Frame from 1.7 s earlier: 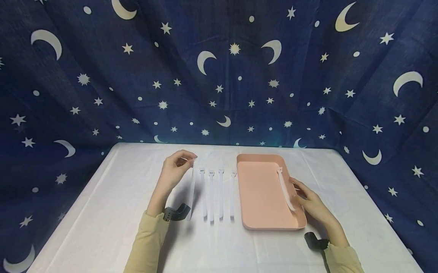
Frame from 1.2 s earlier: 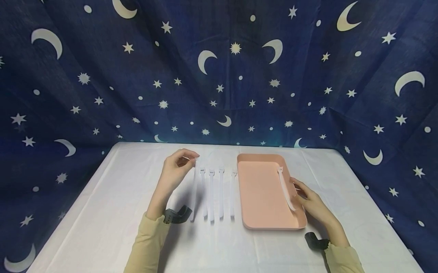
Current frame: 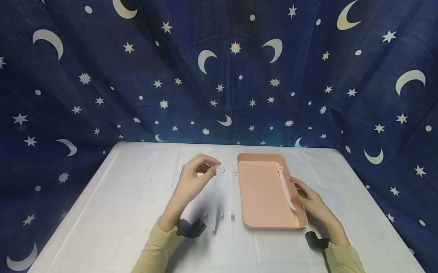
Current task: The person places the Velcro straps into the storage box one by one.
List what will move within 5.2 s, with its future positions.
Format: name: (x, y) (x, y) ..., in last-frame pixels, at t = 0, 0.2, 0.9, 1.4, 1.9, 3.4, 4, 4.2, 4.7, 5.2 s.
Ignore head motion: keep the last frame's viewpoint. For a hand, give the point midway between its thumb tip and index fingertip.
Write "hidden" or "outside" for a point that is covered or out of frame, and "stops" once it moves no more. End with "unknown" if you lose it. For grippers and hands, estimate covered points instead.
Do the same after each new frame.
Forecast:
white Velcro strap: (217, 198) (221, 200) (234, 197) (248, 194) (259, 189) (284, 186) (284, 185) (282, 186) (281, 189) (280, 189)
left hand: (217, 168) (221, 169) (235, 165) (250, 159) (263, 156) (287, 154) (282, 155) (280, 156) (278, 159) (276, 162)

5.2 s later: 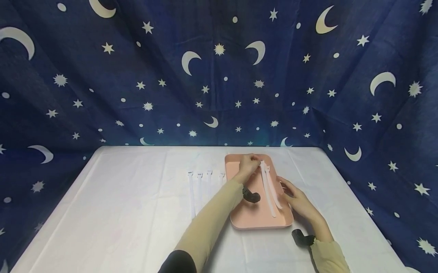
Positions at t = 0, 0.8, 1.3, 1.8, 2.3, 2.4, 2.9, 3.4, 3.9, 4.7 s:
left hand: (263, 162) (261, 166) (262, 166) (262, 166) (260, 163) (260, 163) (261, 164) (262, 168) (263, 174) (256, 184)

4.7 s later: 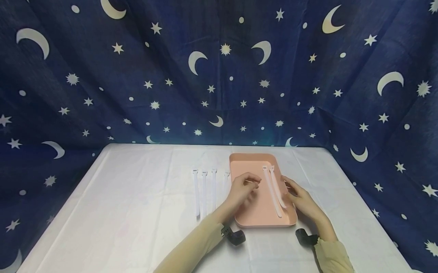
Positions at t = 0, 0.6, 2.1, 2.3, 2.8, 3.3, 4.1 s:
left hand: (261, 183) (253, 188) (213, 169) (208, 167) (198, 164) (192, 164) (191, 167)

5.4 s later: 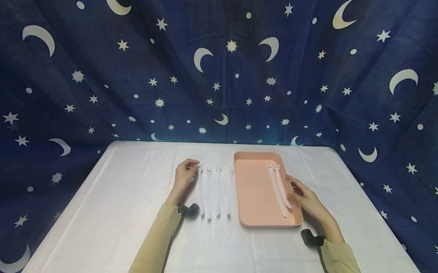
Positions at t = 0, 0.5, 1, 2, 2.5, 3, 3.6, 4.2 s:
left hand: (198, 165) (198, 164) (199, 162) (201, 160) (201, 159) (203, 159) stops

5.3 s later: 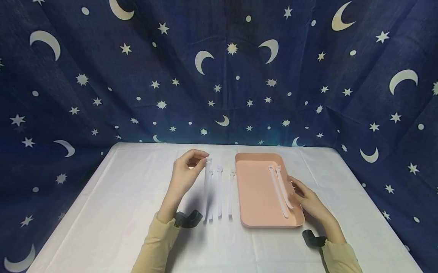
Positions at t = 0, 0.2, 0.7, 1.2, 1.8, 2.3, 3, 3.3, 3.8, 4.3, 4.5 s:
white Velcro strap: (207, 190) (209, 191) (217, 195) (224, 199) (236, 203) (247, 202) (261, 197) (265, 194) (268, 188) stops
left hand: (207, 158) (209, 159) (216, 162) (222, 165) (236, 167) (247, 164) (257, 160) (261, 158) (265, 154) stops

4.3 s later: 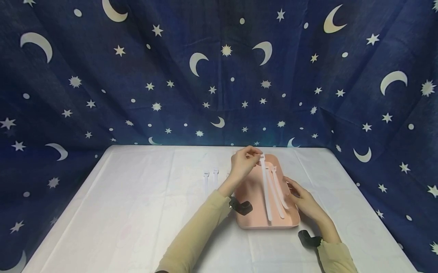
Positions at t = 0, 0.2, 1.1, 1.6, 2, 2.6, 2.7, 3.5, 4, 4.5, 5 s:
white Velcro strap: (266, 187) (266, 188) (265, 191) (266, 194) stops
left hand: (262, 155) (262, 156) (263, 161) (263, 167) stops

